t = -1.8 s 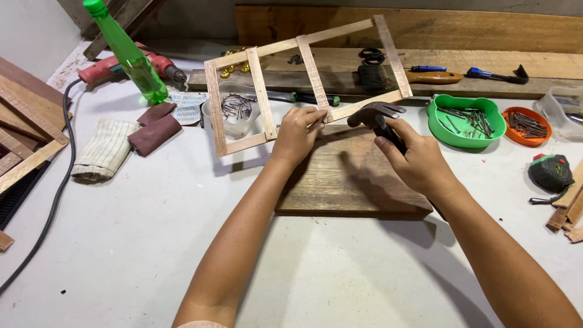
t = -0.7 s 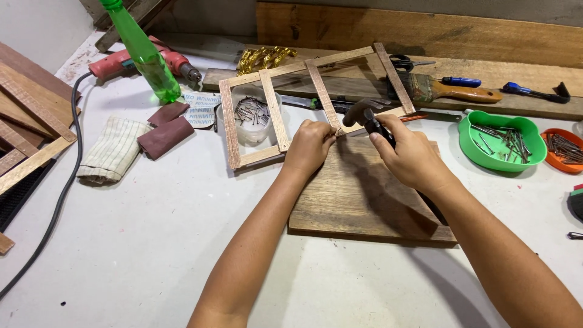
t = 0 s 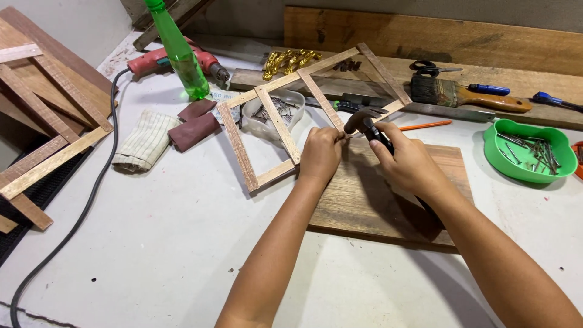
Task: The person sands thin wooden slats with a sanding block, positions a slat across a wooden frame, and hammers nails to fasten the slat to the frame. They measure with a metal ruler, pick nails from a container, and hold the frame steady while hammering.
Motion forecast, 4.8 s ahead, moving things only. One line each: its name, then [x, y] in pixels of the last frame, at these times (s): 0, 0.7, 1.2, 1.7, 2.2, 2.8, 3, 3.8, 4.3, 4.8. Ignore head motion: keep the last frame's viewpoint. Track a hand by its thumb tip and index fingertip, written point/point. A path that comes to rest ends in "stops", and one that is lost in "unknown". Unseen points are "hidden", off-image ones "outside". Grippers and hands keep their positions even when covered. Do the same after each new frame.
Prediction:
ladder-like wooden slat frame: [310, 114] [310, 114] [309, 115] [310, 115] [311, 115] [318, 123] [318, 120] [311, 118] [309, 117] [306, 119]
claw hammer with black handle: [390, 152] [388, 154] [386, 152] [388, 151] [395, 143] [405, 148] [404, 151] [403, 136] [412, 134] [414, 149]
left hand: [342, 140]/[341, 140] [342, 142]/[340, 138] [342, 142]/[339, 139] [345, 143]/[341, 140] [342, 144]/[338, 140] [331, 158]/[339, 143] [331, 155]/[337, 137] [330, 152]/[336, 136] [328, 150]/[338, 136] [330, 148]/[320, 144]
right hand: [373, 143]/[377, 125] [373, 141]/[380, 130] [366, 135]/[374, 127] [369, 133]/[380, 125] [379, 135]/[390, 120] [383, 173]/[367, 154] [388, 174]/[370, 155] [384, 163]/[369, 147] [388, 151]/[380, 128] [385, 152]/[381, 124]

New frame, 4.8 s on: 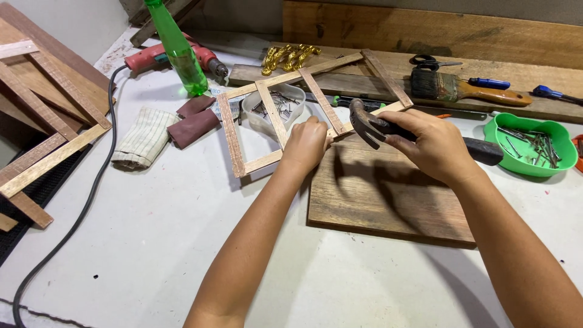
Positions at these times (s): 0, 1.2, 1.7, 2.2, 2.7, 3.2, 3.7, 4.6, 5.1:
ladder-like wooden slat frame: [308, 111] [297, 116] stops
claw hammer with black handle: [414, 138] [396, 144] [382, 145] [393, 138] [387, 143] [384, 140] [386, 137] [377, 149] [404, 155]
left hand: [331, 140]/[321, 136] [338, 137]/[328, 131] [336, 141]/[321, 135] [338, 138]/[327, 138] [342, 141]/[327, 128] stops
right hand: [386, 141]/[382, 114] [377, 131]/[379, 125] [367, 133]/[371, 123] [374, 119]/[380, 112] [367, 126]/[374, 120] [364, 123]/[374, 116] [369, 120]/[378, 111] [362, 132]/[371, 125] [377, 149]/[387, 133]

